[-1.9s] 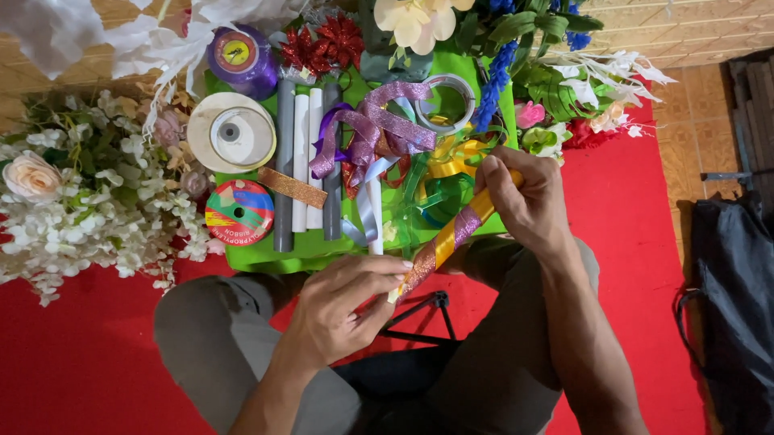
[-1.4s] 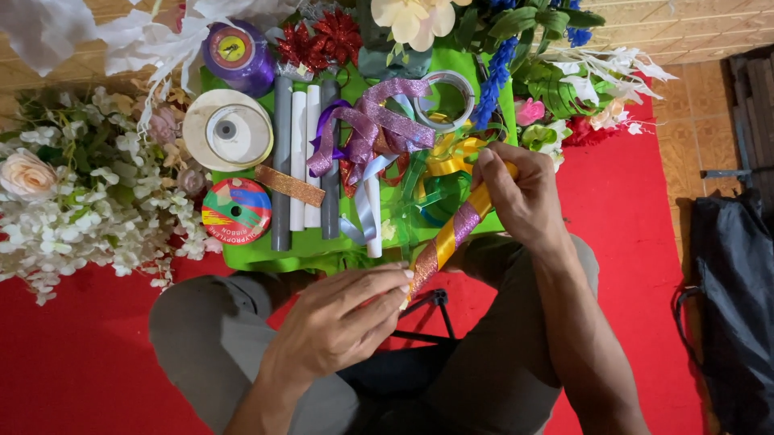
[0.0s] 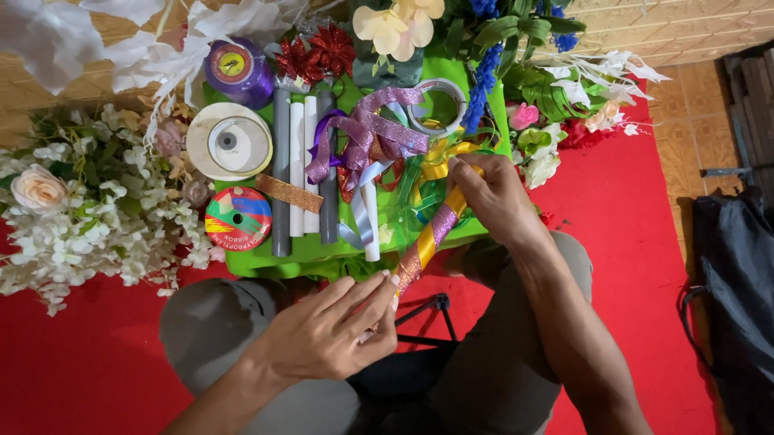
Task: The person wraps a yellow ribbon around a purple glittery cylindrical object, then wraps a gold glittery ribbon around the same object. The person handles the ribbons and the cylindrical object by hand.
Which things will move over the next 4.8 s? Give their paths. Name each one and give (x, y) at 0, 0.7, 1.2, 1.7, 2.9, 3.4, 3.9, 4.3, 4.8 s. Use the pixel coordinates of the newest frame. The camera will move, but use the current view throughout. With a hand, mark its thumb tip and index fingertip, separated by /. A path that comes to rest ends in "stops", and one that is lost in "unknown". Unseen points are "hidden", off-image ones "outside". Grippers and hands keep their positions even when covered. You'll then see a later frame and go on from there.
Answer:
yellow ribbon-wrapped tube: (431, 237) (403, 221) (365, 205) (386, 194) (389, 196) (364, 182) (348, 177) (348, 176) (397, 164)
purple glitter ribbon: (368, 128) (368, 128) (368, 128) (368, 128) (368, 128) (368, 128) (368, 128) (368, 128) (348, 137)
gray tube: (327, 173) (327, 173) (327, 173) (327, 173) (327, 173) (327, 173) (327, 173) (327, 173) (312, 143)
left hand: (391, 316)/(385, 318) (355, 280)/(353, 268) (310, 238)/(307, 234) (355, 250)/(338, 242) (357, 241)/(353, 235) (341, 247)/(345, 236) (342, 236)/(347, 233) (358, 235)/(348, 220) (331, 173)/(309, 160)
right hand: (450, 160)/(453, 195) (428, 154)/(429, 197) (425, 154)/(417, 175) (422, 152)/(411, 132) (436, 132)/(417, 130) (440, 135)/(410, 130) (349, 215)/(355, 195) (350, 203)/(358, 187) (400, 183)/(400, 175)

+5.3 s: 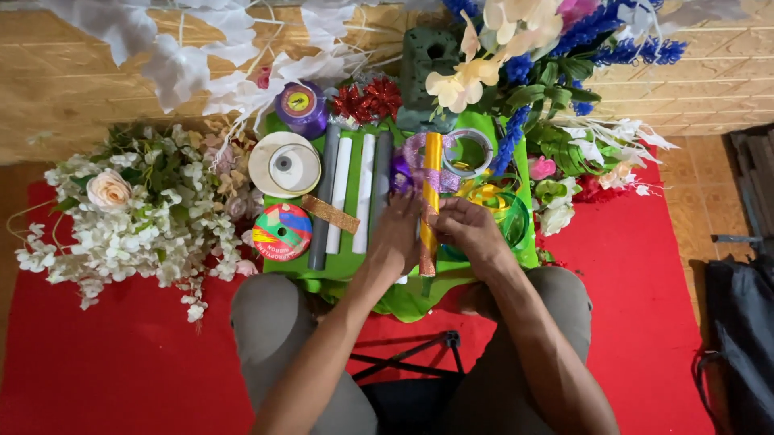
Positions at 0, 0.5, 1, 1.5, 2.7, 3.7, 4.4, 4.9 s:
yellow ribbon-wrapped tube: (431, 202) (416, 196) (371, 194) (348, 183) (326, 188) (316, 186) (333, 180) (333, 180)
gold glitter ribbon strip: (330, 214) (340, 213) (347, 212) (365, 221) (365, 221) (338, 215) (354, 211) (367, 187)
gray tube: (324, 196) (323, 183) (335, 187) hidden (345, 185) stops
white tube: (339, 195) (335, 187) (348, 193) (346, 166) (358, 182) stops
dark purple satin ribbon: (400, 174) (376, 167) stops
left hand: (419, 231)/(422, 196) (358, 223)/(331, 195) (338, 222)/(325, 193) (349, 234)/(351, 210) (336, 250)/(328, 242) (325, 231)/(317, 197) (319, 214)/(315, 206) (302, 201)/(296, 187)
right hand: (429, 220)/(431, 207) (418, 214)/(425, 196) (368, 207)/(382, 192) (327, 194)/(357, 185) (407, 212)/(407, 205) (353, 226)/(350, 225) (390, 214)/(379, 202) (458, 187)/(446, 183)

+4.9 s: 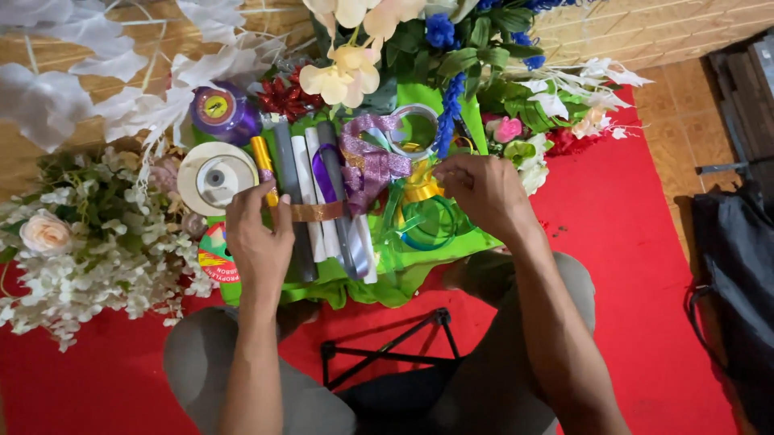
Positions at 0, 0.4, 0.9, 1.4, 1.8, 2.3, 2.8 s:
yellowish tape roll: (225, 181) (225, 181) (274, 156) (268, 154) (353, 215) (338, 218) (349, 218)
left hand: (280, 199)/(272, 183) (258, 162)/(252, 143) (286, 141)/(287, 129) (287, 183)/(279, 177) (366, 255)/(370, 233) (381, 261)/(378, 219) (391, 253)/(392, 218)
right hand: (450, 179)/(437, 175) (456, 198)/(456, 204) (458, 205)/(457, 202) (443, 208)/(428, 202) (395, 240)/(385, 222) (383, 237)/(379, 230) (402, 232)/(400, 233)

